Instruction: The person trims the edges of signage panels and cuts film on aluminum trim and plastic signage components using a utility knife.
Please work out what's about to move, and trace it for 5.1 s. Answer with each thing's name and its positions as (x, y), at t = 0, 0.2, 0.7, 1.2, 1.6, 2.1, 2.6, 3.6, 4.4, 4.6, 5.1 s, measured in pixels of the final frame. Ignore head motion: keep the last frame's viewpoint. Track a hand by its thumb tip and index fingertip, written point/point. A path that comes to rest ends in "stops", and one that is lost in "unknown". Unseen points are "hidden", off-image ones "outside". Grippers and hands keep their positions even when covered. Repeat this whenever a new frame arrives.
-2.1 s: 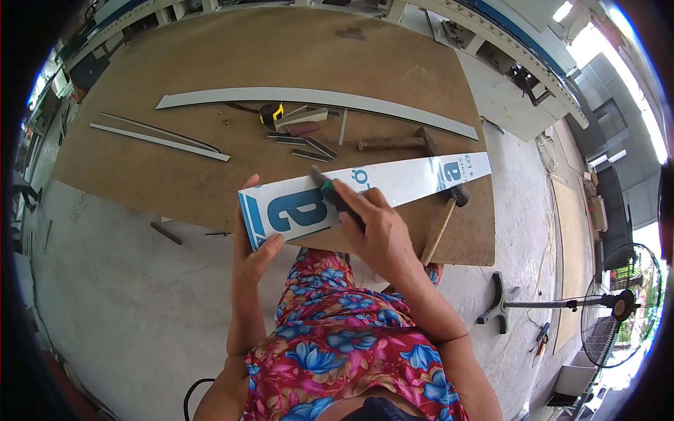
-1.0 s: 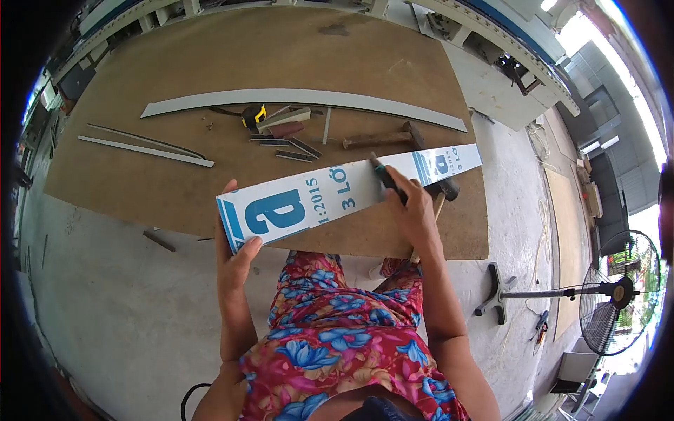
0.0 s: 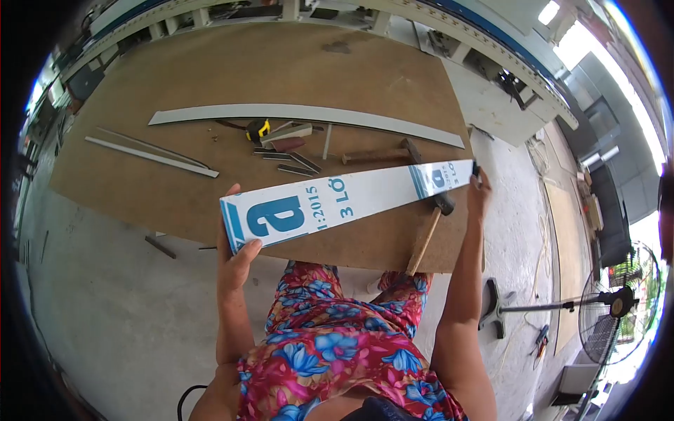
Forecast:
wide white panel with blue lettering: (369, 193) (367, 193) (391, 195) (393, 192) (397, 191) (379, 181) stops
black and teal utility knife: (476, 172) (454, 174) (308, 269) (400, 227) (464, 207) (402, 224) (306, 228) (437, 178) (411, 197) (454, 184) (386, 223)
left hand: (258, 241)/(238, 190) (257, 245)/(236, 183) (275, 255)/(239, 176) (269, 252)/(237, 177) (255, 259)/(241, 180) (238, 212)/(232, 186) (234, 206)/(238, 204) stops
right hand: (472, 175)/(479, 167) (453, 188)/(459, 166) (326, 292)/(318, 252) (399, 249)/(407, 216) (457, 220)/(467, 203) (400, 244)/(409, 210) (317, 256)/(314, 214) (438, 189)/(442, 172) (414, 214)/(417, 188) (451, 194)/(457, 177) (385, 243)/(394, 210)

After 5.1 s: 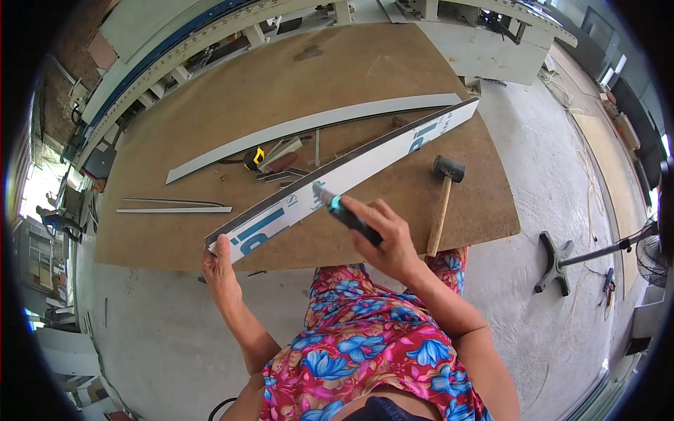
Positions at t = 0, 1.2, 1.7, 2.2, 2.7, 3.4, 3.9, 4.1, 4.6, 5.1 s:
wide white panel with blue lettering: (348, 172) (343, 182) (344, 180) (349, 178) (333, 169) (333, 168) (338, 166) (337, 167) stops
black and teal utility knife: (347, 215) (305, 257) (381, 204) (432, 177) (353, 229) (330, 199) (342, 193) (326, 206) (309, 210) (347, 173)
left hand: (220, 238)/(227, 232) (212, 238)/(222, 239) (212, 240)/(219, 240) (216, 292)/(213, 220) (191, 252)/(210, 220) (193, 249)/(218, 226) (196, 250)/(219, 227) (203, 254)/(220, 228) (223, 249)/(225, 236) (228, 251)/(230, 242)
right hand: (356, 234)/(348, 199) (320, 272)/(303, 244) (387, 220)/(384, 191) (428, 196)/(435, 173) (359, 245)/(355, 213) (335, 217)/(332, 184) (344, 210)/(345, 177) (332, 223)/(329, 188) (322, 225)/(314, 192) (349, 193)/(352, 161)

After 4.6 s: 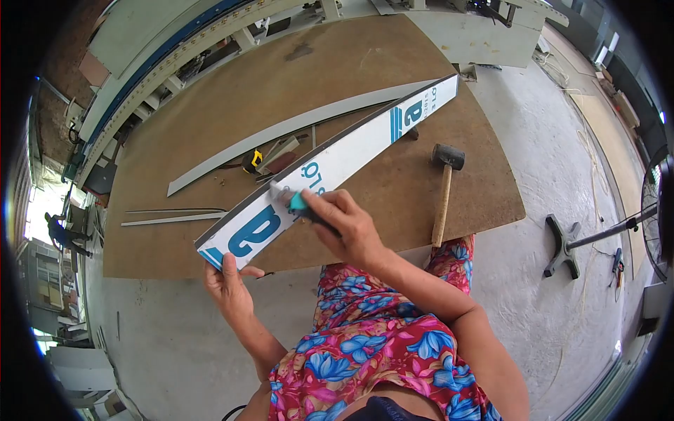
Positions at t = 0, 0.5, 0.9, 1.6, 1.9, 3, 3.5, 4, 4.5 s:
wide white panel with blue lettering: (332, 163) (330, 167) (330, 165) (327, 170) (331, 170) (278, 135) (286, 129) stops
black and teal utility knife: (306, 209) (342, 170) (325, 188) (385, 139) (398, 125) (329, 129) (317, 124) (313, 125) (308, 146)
left hand: (224, 254)/(225, 242) (229, 257)/(231, 248) (228, 257)/(229, 247) (228, 257)/(229, 248) (229, 255)/(230, 248) (170, 194)/(178, 195) (203, 165)/(202, 169) (215, 174)/(208, 176) (214, 208)/(198, 212)
right hand: (321, 224)/(310, 191) (347, 189)/(346, 157) (336, 203)/(329, 172) (388, 150)/(389, 126) (404, 138)/(401, 118) (317, 121)/(317, 124) (308, 115)/(310, 119) (302, 123)/(304, 128) (294, 144)/(297, 147)

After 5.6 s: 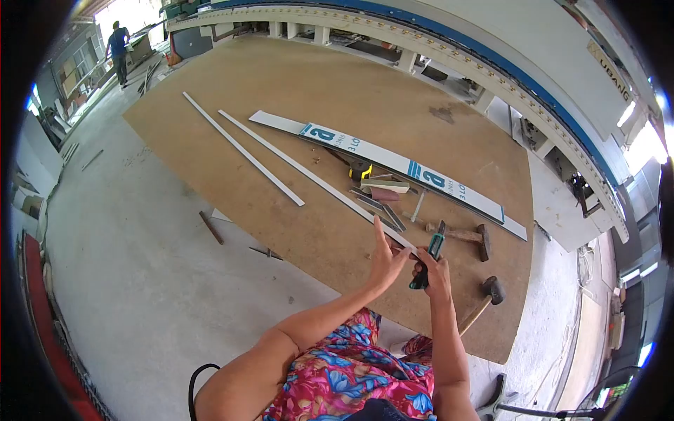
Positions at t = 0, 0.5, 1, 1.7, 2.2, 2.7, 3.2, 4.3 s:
black and teal utility knife: (431, 255) (504, 320) (526, 363) (497, 317) (472, 305) (453, 304) (488, 301) (469, 303)
long narrow white trim strip with dark edge: (305, 172) (364, 217) (369, 248) (403, 250) (423, 269) (421, 277) (422, 275) (404, 264)
left hand: (408, 250)/(375, 222) (359, 220)/(362, 219) (316, 212)/(326, 213) (357, 231)/(363, 230) (409, 267)/(417, 264) (412, 277)/(417, 274) (407, 273)/(411, 271) (378, 257)/(384, 249)
right hand: (421, 250)/(417, 250) (505, 313)/(502, 311) (534, 356)/(529, 359) (499, 316)/(501, 306) (465, 314)/(477, 297) (447, 317)/(463, 296) (481, 311)/(493, 297) (465, 311)/(478, 295)

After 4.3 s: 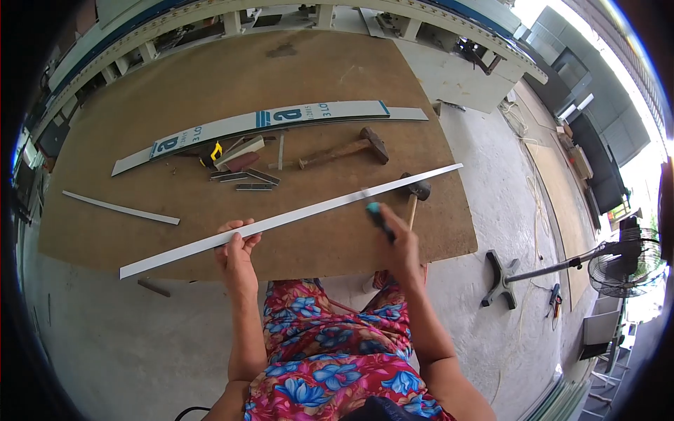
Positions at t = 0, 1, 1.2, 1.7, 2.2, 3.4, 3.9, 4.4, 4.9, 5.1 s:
black and teal utility knife: (379, 219) (281, 221) (324, 211) (414, 184) (325, 227) (393, 181) (386, 198) (279, 238) (370, 175) (385, 166)
long narrow white trim strip with dark edge: (295, 216) (253, 209) (262, 208) (287, 203) (269, 213) (256, 214) (262, 192) (270, 208) (258, 207) (251, 210)
left hand: (235, 234)/(238, 222) (198, 220)/(201, 209) (198, 222)/(203, 213) (179, 229)/(184, 216) (101, 277)/(103, 255) (80, 308)/(80, 292) (113, 268)/(114, 236) (113, 289)/(134, 272) (100, 292)/(112, 273) (100, 290)/(112, 270)
right hand: (380, 230)/(383, 205) (291, 242)/(286, 206) (330, 228)/(330, 198) (414, 194)/(419, 179) (334, 248)/(327, 215) (389, 193)/(397, 178) (381, 215)/(391, 189) (297, 265)/(283, 220) (370, 188)/(372, 169) (386, 178)/(389, 164)

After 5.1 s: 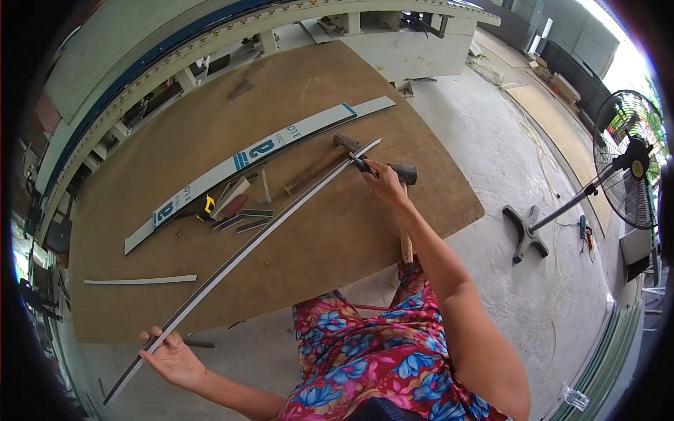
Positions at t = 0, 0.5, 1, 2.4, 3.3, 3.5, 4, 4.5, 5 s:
black and teal utility knife: (362, 165) (290, 242) (367, 168) (288, 170) (385, 234) (400, 259) (428, 266) (379, 260) (450, 207)
long narrow white trim strip with dark edge: (246, 248) (248, 253) (248, 253) (199, 236) (375, 222) (384, 231) (372, 247) (380, 243) (383, 236)
left hand: (138, 352)/(144, 333) (134, 360)/(139, 335) (136, 353)/(142, 328) (122, 403)/(94, 339) (293, 286)/(286, 269) (299, 291)/(297, 278) (299, 294)/(296, 283) (298, 300)/(295, 291) (291, 301)/(288, 292)
right hand: (366, 176)/(366, 162) (308, 252)/(290, 230) (371, 177)/(371, 163) (296, 188)/(295, 164) (391, 205)/(382, 211) (401, 236)/(389, 240) (423, 273)/(428, 251) (386, 275)/(380, 252) (450, 218)/(452, 201)

